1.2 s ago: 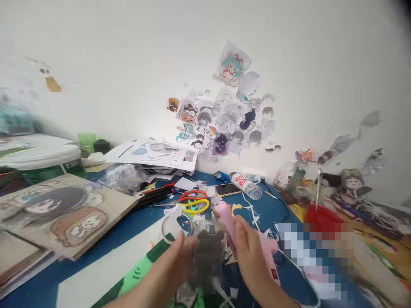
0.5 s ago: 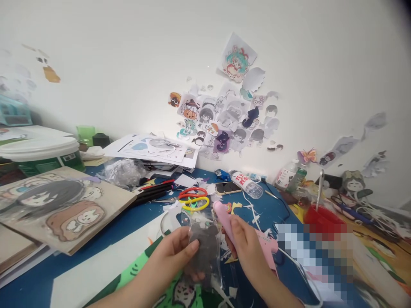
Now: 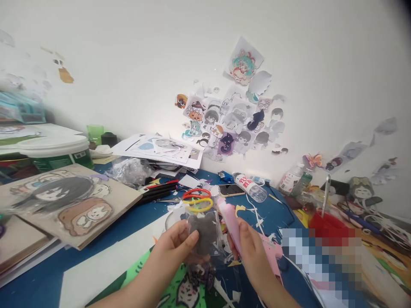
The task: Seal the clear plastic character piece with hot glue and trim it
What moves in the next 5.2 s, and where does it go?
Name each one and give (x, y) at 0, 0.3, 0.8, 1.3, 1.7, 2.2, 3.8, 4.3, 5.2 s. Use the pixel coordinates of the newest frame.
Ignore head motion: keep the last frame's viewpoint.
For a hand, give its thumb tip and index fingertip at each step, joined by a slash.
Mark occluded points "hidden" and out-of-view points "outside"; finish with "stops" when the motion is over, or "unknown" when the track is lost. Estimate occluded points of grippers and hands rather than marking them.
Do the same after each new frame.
gray character cutout in clear plastic: (205, 234) (202, 233) (196, 229) (194, 223) (196, 222) (196, 222) (188, 210) (193, 211) (203, 212)
pink mini flat iron sealer: (231, 222) (221, 231) (222, 229) (230, 227) (226, 240) (227, 243) (230, 236) (226, 234) (230, 242)
left hand: (206, 228)/(206, 231) (205, 235)/(204, 229) (202, 227)/(201, 217) (194, 219)/(200, 212) (195, 218)/(198, 223) (198, 223)/(191, 235) (184, 214)/(176, 200) (191, 217)/(183, 198) (197, 220)/(195, 218)
right hand: (241, 221)/(231, 240) (228, 228)/(229, 251) (231, 225)/(232, 248) (238, 220)/(226, 245) (229, 228)/(227, 259) (230, 228)/(214, 253) (242, 222)/(225, 250) (234, 222)/(227, 252) (235, 226)/(222, 257)

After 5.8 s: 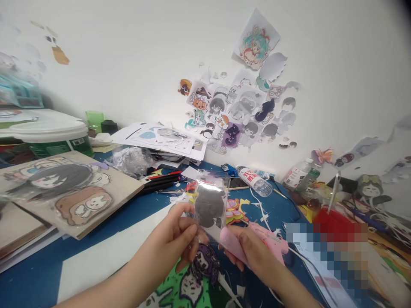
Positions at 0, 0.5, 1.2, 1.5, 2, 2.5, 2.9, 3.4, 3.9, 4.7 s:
gray character cutout in clear plastic: (209, 205) (210, 208) (214, 208) (215, 207) (202, 199) (208, 210) (212, 215) (216, 223) (212, 217) (213, 235)
pink mini flat iron sealer: (232, 244) (231, 244) (237, 240) (237, 240) (245, 233) (240, 223) (236, 223) (244, 225) (247, 222) (258, 220)
left hand: (206, 221)/(200, 217) (204, 222)/(199, 213) (202, 221)/(199, 204) (202, 222)/(198, 204) (202, 220)/(187, 205) (208, 227)/(195, 217) (212, 231)/(199, 227) (215, 232)/(205, 227) (208, 224)/(205, 228) (210, 229)/(226, 251)
right hand: (239, 230)/(227, 258) (239, 230)/(229, 258) (240, 227)/(229, 258) (245, 231)/(225, 251) (254, 225)/(236, 245) (249, 220)/(238, 235) (243, 220)/(231, 225) (253, 215)/(236, 232) (261, 212)/(235, 227) (234, 220)/(238, 210)

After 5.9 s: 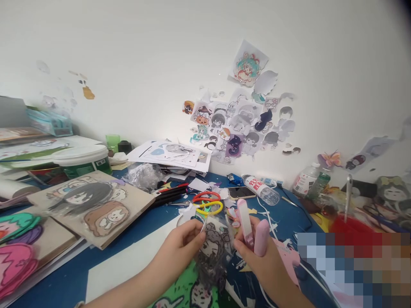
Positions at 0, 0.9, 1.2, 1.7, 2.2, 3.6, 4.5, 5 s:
gray character cutout in clear plastic: (214, 248) (211, 257) (218, 238) (214, 233) (214, 232) (215, 232) (214, 235) (215, 235)
pink mini flat iron sealer: (254, 232) (228, 239) (238, 226) (243, 226) (247, 223) (251, 221) (240, 228) (243, 228)
left hand: (208, 232)/(204, 243) (212, 245)/(209, 241) (212, 236)/(206, 238) (209, 229)/(203, 236) (207, 227)/(199, 235) (207, 228)/(200, 233) (211, 232)/(202, 239) (211, 233)/(202, 240)
right hand: (236, 240)/(239, 232) (226, 241)/(238, 254) (239, 226)/(244, 242) (247, 221)/(241, 237) (251, 218)/(246, 236) (259, 224)/(245, 220) (237, 240)/(246, 217) (239, 240)/(250, 216)

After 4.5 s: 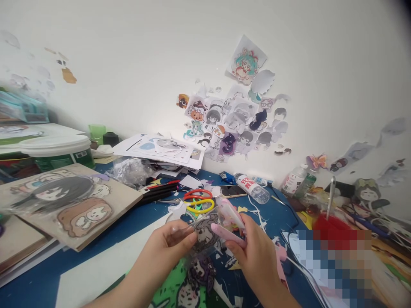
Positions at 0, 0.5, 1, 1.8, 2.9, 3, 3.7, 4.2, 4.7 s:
gray character cutout in clear plastic: (204, 234) (205, 235) (207, 229) (206, 231) (196, 246) (196, 247) (205, 242) (205, 243) (209, 246)
pink mini flat iron sealer: (231, 228) (234, 227) (231, 224) (232, 223) (222, 236) (221, 237) (225, 232) (224, 228) (227, 240)
left hand: (201, 232)/(191, 239) (202, 233)/(192, 240) (198, 224)/(198, 222) (192, 224)/(187, 242) (189, 231)/(190, 236) (187, 232)/(189, 237) (195, 241)/(196, 245) (193, 241)/(194, 247) (191, 245)/(203, 219)
right hand: (228, 240)/(238, 216) (230, 240)/(241, 215) (233, 224)/(237, 242) (234, 222)/(241, 243) (223, 237)/(232, 250) (223, 238)/(232, 250) (227, 228)/(229, 251) (229, 227)/(234, 244) (229, 233)/(233, 261)

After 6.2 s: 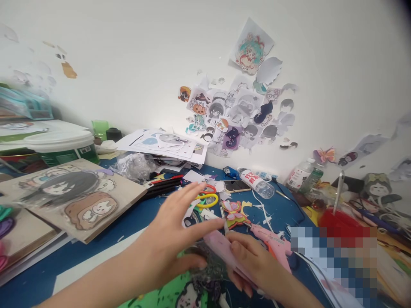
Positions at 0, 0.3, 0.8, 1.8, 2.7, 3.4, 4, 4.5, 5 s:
gray character cutout in clear plastic: (207, 262) (205, 246) (209, 249) (206, 242) (212, 253) (207, 237) (197, 222) (200, 227) (201, 228)
pink mini flat iron sealer: (222, 248) (229, 232) (229, 243) (231, 228) (231, 229) (233, 226) (225, 225) (226, 225) (229, 225)
left hand: (201, 252)/(215, 221) (182, 200)/(184, 186) (206, 249)/(194, 251) (204, 237)/(188, 249) (209, 248)/(191, 258) (209, 236)/(194, 246) (207, 222)/(206, 217) (207, 225)/(209, 219) (209, 229)/(209, 222)
right hand: (226, 240)/(224, 260) (230, 226)/(232, 245) (231, 230)/(231, 254) (228, 231)/(234, 240) (228, 233)/(234, 236) (229, 230)/(236, 237) (226, 229)/(225, 237) (229, 226)/(234, 243) (227, 226)/(237, 240)

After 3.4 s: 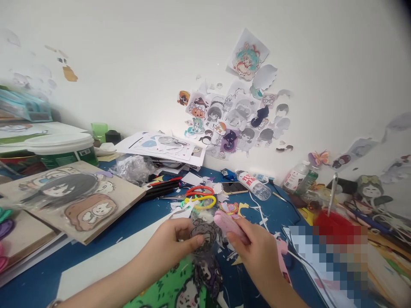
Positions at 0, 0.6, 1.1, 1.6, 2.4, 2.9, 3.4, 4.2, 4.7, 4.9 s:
gray character cutout in clear plastic: (204, 237) (195, 222) (197, 227) (198, 228) (203, 228) (195, 231) (200, 239) (203, 249) (204, 250) (205, 265)
pink mini flat iron sealer: (230, 227) (222, 226) (223, 225) (226, 226) (223, 223) (221, 227) (223, 231) (222, 233) (234, 221) (223, 236)
left hand: (206, 236)/(192, 246) (204, 222)/(203, 218) (205, 225)/(206, 219) (206, 229)/(206, 223) (218, 241)/(213, 239) (205, 230)/(202, 235) (209, 240)/(200, 246) (210, 258)/(194, 259) (212, 258)/(203, 256) (207, 272)/(195, 276)
right hand: (226, 230)/(232, 237) (222, 229)/(222, 237) (225, 226)/(230, 243) (224, 226)/(233, 240) (223, 226)/(229, 244) (222, 231)/(228, 248) (223, 233)/(226, 247) (224, 233)/(230, 251) (236, 223)/(226, 234) (225, 238)/(229, 250)

